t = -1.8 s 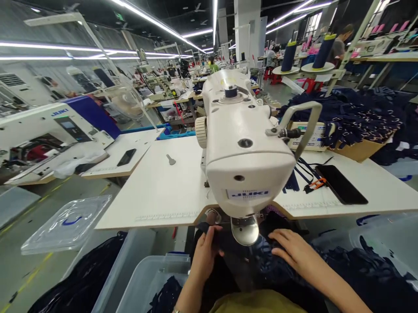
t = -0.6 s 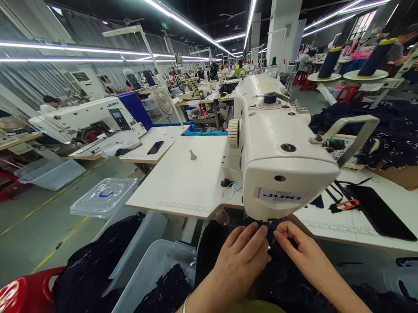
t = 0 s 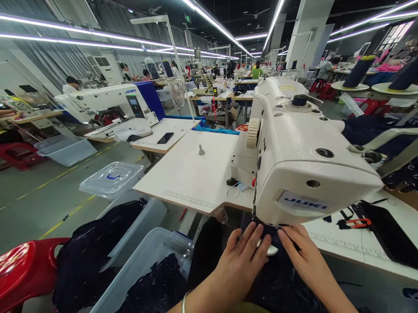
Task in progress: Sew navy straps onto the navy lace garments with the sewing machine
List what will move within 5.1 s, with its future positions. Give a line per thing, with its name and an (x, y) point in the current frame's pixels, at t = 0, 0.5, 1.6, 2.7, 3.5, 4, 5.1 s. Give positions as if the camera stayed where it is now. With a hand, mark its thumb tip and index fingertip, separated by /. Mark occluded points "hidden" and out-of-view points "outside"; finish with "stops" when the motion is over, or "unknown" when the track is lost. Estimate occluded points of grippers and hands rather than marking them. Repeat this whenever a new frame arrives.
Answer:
navy lace garment: (278, 278) (278, 277) (276, 274) (271, 263) (276, 269) (276, 270) (278, 259)
left hand: (265, 257)/(270, 238) (265, 256)/(269, 235) (267, 256)/(264, 234) (204, 220)/(210, 220) (259, 258)/(270, 239) (258, 255)/(268, 237) (260, 250)/(271, 235)
right hand: (279, 233)/(272, 230) (278, 229)/(273, 234) (276, 230)/(271, 236) (290, 246)/(286, 249) (279, 226)/(279, 228) (278, 223)/(280, 230) (323, 192)/(323, 192)

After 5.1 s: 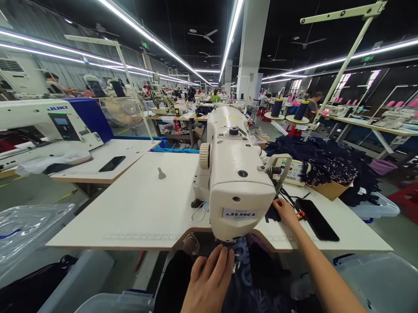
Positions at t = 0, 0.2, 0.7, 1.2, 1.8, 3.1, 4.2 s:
navy lace garment: (242, 278) (245, 278) (251, 285) (249, 286) (248, 295) (252, 283) (253, 280)
navy strap with slider: (280, 209) (282, 203) (262, 249) (254, 239) (245, 243) hidden hidden
left hand: (225, 275)/(234, 254) (226, 277)/(233, 258) outside/(234, 257) (229, 283)/(235, 275) (230, 289)/(241, 270) (242, 276)/(239, 253) (245, 273)/(238, 250)
right hand: (273, 198)/(274, 198) (280, 195)/(280, 198) (260, 226)/(255, 236) (246, 235)/(247, 237) (240, 242)/(242, 244) (233, 226)/(233, 223) (230, 232)/(227, 224)

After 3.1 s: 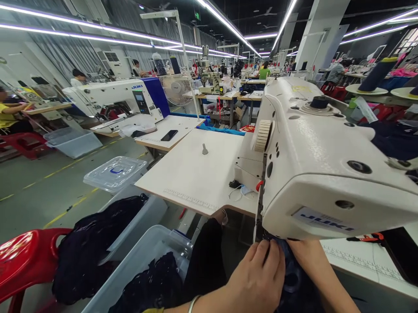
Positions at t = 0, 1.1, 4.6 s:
navy lace garment: (294, 283) (296, 281) (268, 289)
left hand: (282, 271)/(282, 248) (286, 269)/(280, 244) (235, 253)/(235, 252)
right hand: (277, 217)/(275, 213) (272, 222)/(267, 212) (312, 269)/(301, 259)

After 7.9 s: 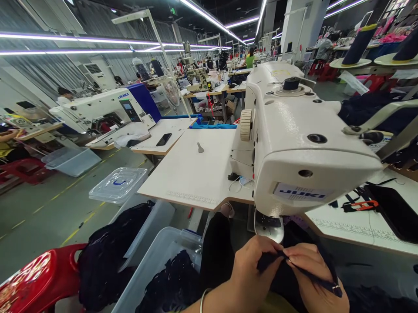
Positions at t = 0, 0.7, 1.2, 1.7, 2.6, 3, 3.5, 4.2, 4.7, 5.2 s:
navy lace garment: (281, 280) (276, 275) (282, 272) (286, 267) (292, 268) (291, 266) (287, 273) (284, 278) (279, 273) (284, 269)
navy strap with slider: (317, 279) (285, 235) (283, 224) (283, 222) hidden hidden (290, 225) (311, 250) (291, 227) (282, 222)
left hand: (280, 258)/(279, 260) (274, 248)/(262, 239) (273, 255)/(284, 244) (268, 250)/(280, 242) (273, 244)/(280, 233) (278, 246)/(278, 229) (285, 250)/(282, 239) (277, 245)/(278, 242) (269, 243)/(269, 234) (267, 250)/(280, 242)
right hand: (289, 262)/(288, 264) (276, 239)/(272, 235) (276, 223)/(279, 216) (282, 216)/(278, 217) (279, 208)/(272, 201) (276, 206)/(272, 209) (284, 235)/(289, 244) (291, 250)/(286, 251) (279, 234)/(278, 230) (281, 216)/(278, 216)

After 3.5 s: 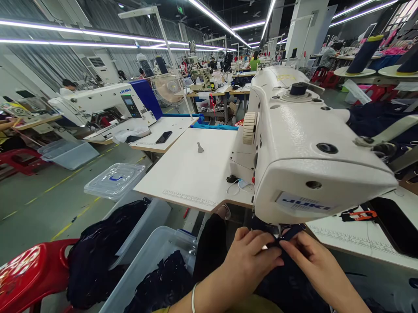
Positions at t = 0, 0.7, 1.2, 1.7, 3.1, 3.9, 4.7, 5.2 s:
navy lace garment: (284, 283) (281, 288) (276, 282) (281, 278) (286, 273) (274, 256) (268, 271) (275, 278)
navy strap with slider: (289, 233) (310, 260) (289, 235) (280, 229) hidden (273, 227) hidden hidden
left hand: (282, 259)/(281, 247) (275, 253)/(276, 250) (267, 250)/(267, 241) (264, 257)/(277, 249) (273, 252)/(274, 231) (269, 244)/(272, 229) (195, 236)/(203, 238) (252, 260)/(256, 261)
right hand: (283, 242)/(287, 252) (289, 259)/(284, 260) (277, 241)/(276, 237) (280, 222)/(277, 223) (276, 211)/(270, 213) (273, 216)/(268, 220) (293, 262)/(293, 282) (276, 239)/(266, 246)

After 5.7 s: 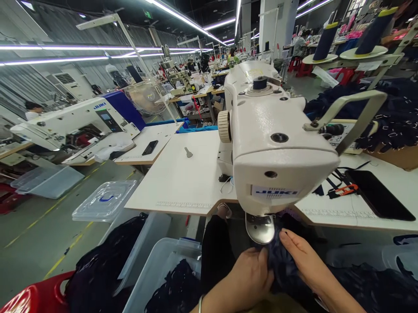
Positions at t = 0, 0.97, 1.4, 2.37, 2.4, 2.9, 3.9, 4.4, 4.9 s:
navy lace garment: (282, 268) (265, 261) (278, 261) (280, 255) stops
left hand: (269, 268)/(268, 264) (252, 235)/(260, 224) (259, 238)/(266, 225) (257, 234)/(263, 217) (257, 234)/(262, 218) (257, 235)/(259, 217) (266, 251)/(268, 226) (262, 243)/(264, 223) (261, 245)/(264, 223)
right hand: (278, 231)/(274, 243) (264, 222)/(267, 226) (269, 209)/(276, 219) (270, 205)/(265, 201) (270, 206)/(265, 201) (269, 207)/(265, 205) (272, 215)/(270, 209) (272, 210)/(268, 205) (272, 213)/(269, 209)

